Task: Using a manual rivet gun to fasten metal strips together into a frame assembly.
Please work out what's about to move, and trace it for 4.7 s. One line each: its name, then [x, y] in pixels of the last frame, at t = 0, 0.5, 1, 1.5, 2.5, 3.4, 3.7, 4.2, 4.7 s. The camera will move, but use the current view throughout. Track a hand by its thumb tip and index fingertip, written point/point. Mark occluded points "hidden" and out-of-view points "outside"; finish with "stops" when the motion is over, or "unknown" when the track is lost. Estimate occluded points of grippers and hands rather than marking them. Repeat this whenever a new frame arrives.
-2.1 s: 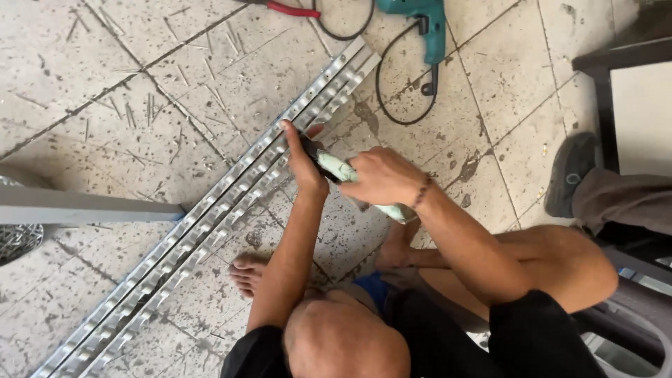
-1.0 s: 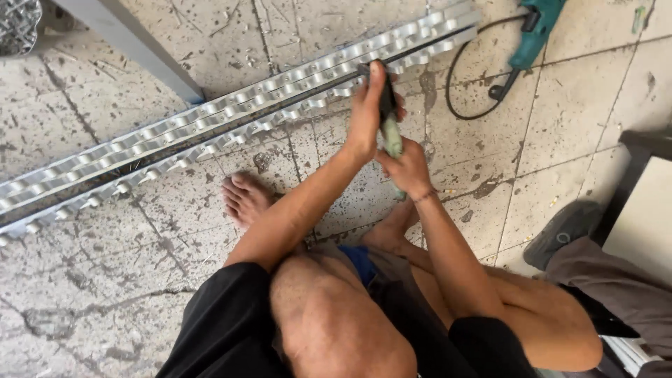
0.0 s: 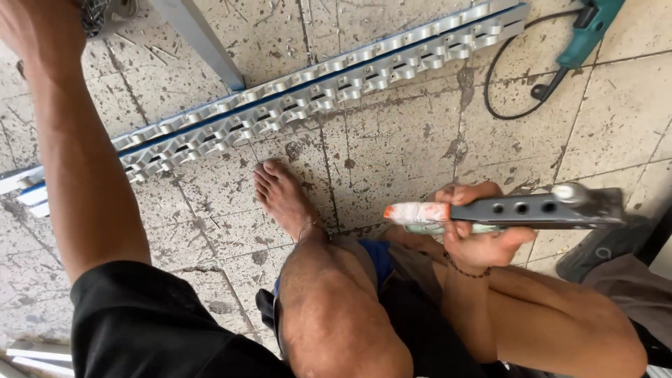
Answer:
manual rivet gun with taped handles: [504, 212] [445, 198] [423, 163] [430, 156] [429, 152] [425, 136] [421, 143] [420, 145] [426, 140]
silver blind rivet: hidden hidden [353, 108] [400, 97] [410, 93] hidden hidden hidden hidden
right hand: [534, 236]/[461, 205] [443, 229]/[430, 183] [429, 175]/[385, 169] [450, 160]/[390, 176] [406, 169]/[410, 152] [411, 167]/[413, 158] [404, 169]/[402, 170] [406, 186]/[410, 181] [408, 190]/[434, 205]

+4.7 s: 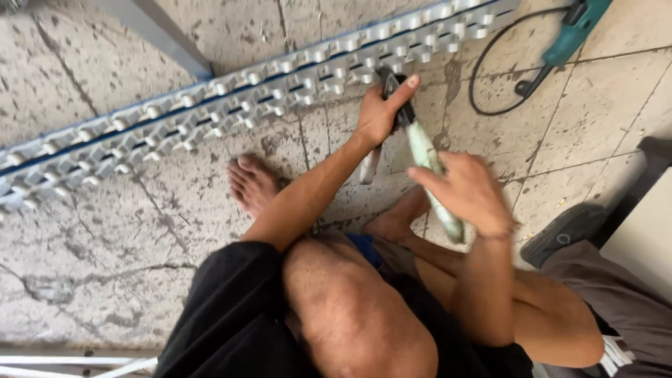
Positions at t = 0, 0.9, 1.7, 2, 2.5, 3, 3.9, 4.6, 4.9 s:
manual rivet gun with taped handles: [410, 128] [410, 131] [398, 128] [420, 137] [592, 182] [561, 138] [518, 75] [536, 83] [519, 88]
silver blind rivet: hidden hidden hidden hidden hidden hidden hidden [560, 16] [523, 31]
left hand: [413, 77]/[406, 97] [408, 81]/[412, 97] [411, 76]/[419, 97] [416, 77]/[429, 86] outside outside [376, 123]/[364, 120] [548, 14]/[539, 5] [511, 31]/[506, 19]
right hand: [394, 180]/[419, 195] [409, 180]/[423, 191] [379, 158]/[379, 163] [398, 198]/[389, 172] [643, 262]/[640, 134] [600, 308]/[629, 278] [543, 82]/[475, 90] [556, 87]/[497, 96] [539, 92]/[486, 105]

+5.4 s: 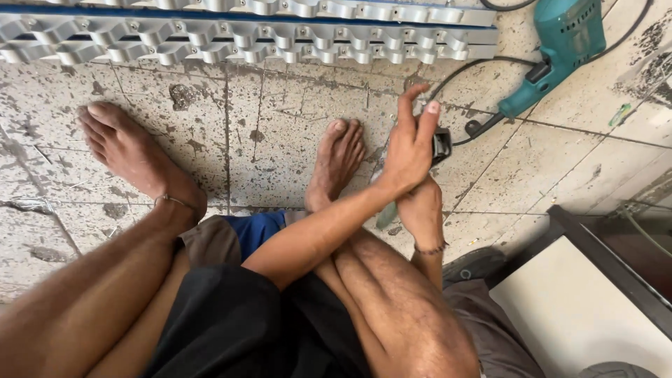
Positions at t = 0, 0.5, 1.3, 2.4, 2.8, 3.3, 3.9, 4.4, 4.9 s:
manual rivet gun with taped handles: [425, 163] [420, 136] [402, 123] [415, 133] [411, 124] [417, 139] [415, 121] [456, 139] [515, 189]
silver blind rivet: [424, 103] [404, 68] hidden hidden hidden hidden hidden hidden hidden
left hand: [434, 103]/[428, 89] [448, 94]/[429, 100] [419, 58]/[415, 90] [431, 51]/[430, 86] [436, 44]/[446, 84] [450, 47]/[444, 86] [444, 59]/[429, 84] [443, 48]/[451, 66] [454, 59]/[452, 7]
right hand: [407, 190]/[414, 186] [404, 156]/[402, 140] [383, 156]/[383, 132] [408, 173]/[414, 184] [389, 148]/[396, 149] [397, 168]/[396, 186] [385, 155]/[387, 151] [432, 206]/[416, 169] [499, 220]/[462, 215]

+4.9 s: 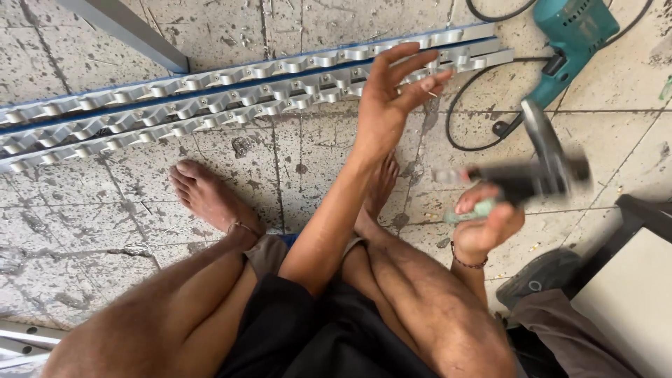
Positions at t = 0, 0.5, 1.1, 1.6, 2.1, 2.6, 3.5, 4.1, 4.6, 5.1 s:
manual rivet gun with taped handles: [514, 181] [470, 167] [471, 154] [448, 163] [435, 176] [412, 135] [400, 116] [391, 122] [405, 121] [390, 120]
silver blind rivet: [429, 92] [422, 67] [451, 103] [423, 98] [421, 90] [384, 72] hidden hidden hidden hidden
left hand: [427, 84]/[414, 46] [418, 75]/[417, 52] [441, 107]/[450, 97] [434, 97]/[437, 81] [427, 100]/[425, 75] [439, 99]/[420, 97] [402, 71]/[409, 92] [388, 69]/[398, 101] [396, 66]/[407, 87] [391, 69]/[401, 91]
right hand: [505, 212]/[473, 214] [481, 184]/[448, 157] [495, 158]/[445, 153] [412, 168]/[407, 155] [426, 206]/[435, 179] [404, 149]/[402, 135] [392, 131]/[391, 115] [370, 164]/[381, 159] [401, 170]/[418, 170] [377, 156]/[389, 151]

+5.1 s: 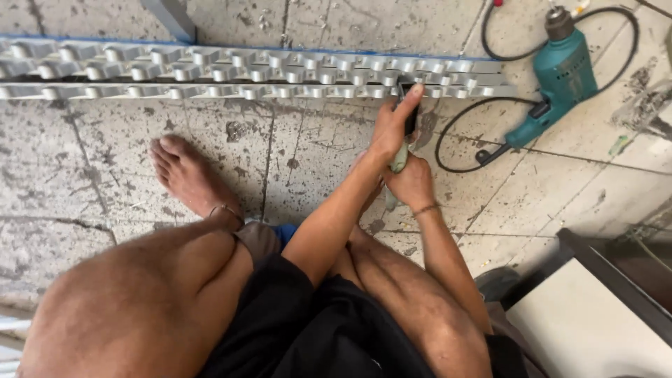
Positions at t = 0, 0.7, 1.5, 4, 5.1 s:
manual rivet gun with taped handles: [404, 136] [409, 134] [408, 140] [568, 271] [483, 169]
left hand: [423, 90]/[417, 111] [422, 92]/[420, 104] [424, 95]/[419, 111] outside [463, 110]/[460, 95]
right hand: [384, 168]/[394, 165] [391, 162]/[395, 154] [388, 171]/[394, 163] [566, 272]/[501, 235] [486, 176]/[445, 170]

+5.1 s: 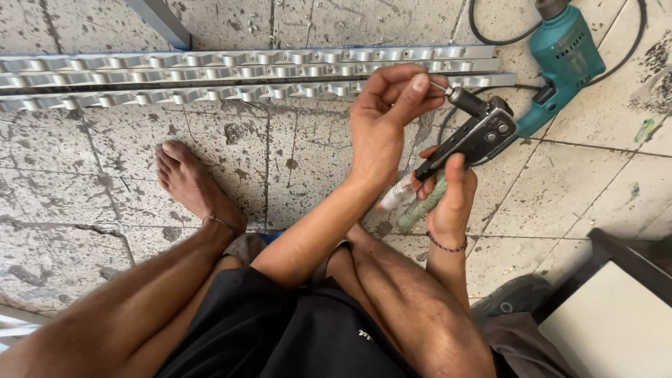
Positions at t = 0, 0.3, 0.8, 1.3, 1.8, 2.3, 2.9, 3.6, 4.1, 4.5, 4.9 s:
manual rivet gun with taped handles: [459, 150] [447, 152] [413, 130] [401, 113] [402, 112] [412, 112] [412, 117] [407, 119] [409, 120] [407, 116] [424, 117]
left hand: [421, 85]/[420, 72] [455, 92]/[446, 68] [394, 78]/[412, 92] [394, 57]/[409, 79] [388, 55]/[406, 76] [384, 55]/[408, 85] [388, 55]/[415, 89] [391, 59]/[418, 86] [391, 55]/[414, 82] [390, 52]/[411, 74] [425, 68]/[428, 76]
right hand: [460, 156]/[423, 155] [422, 184]/[431, 176] [399, 154]/[398, 136] [391, 132]/[390, 124] [398, 155]/[394, 144] [420, 157]/[434, 151] [419, 167]/[434, 162] [397, 150]/[402, 149] [399, 166]/[403, 152] [395, 152]/[402, 138] [398, 162]/[402, 162]

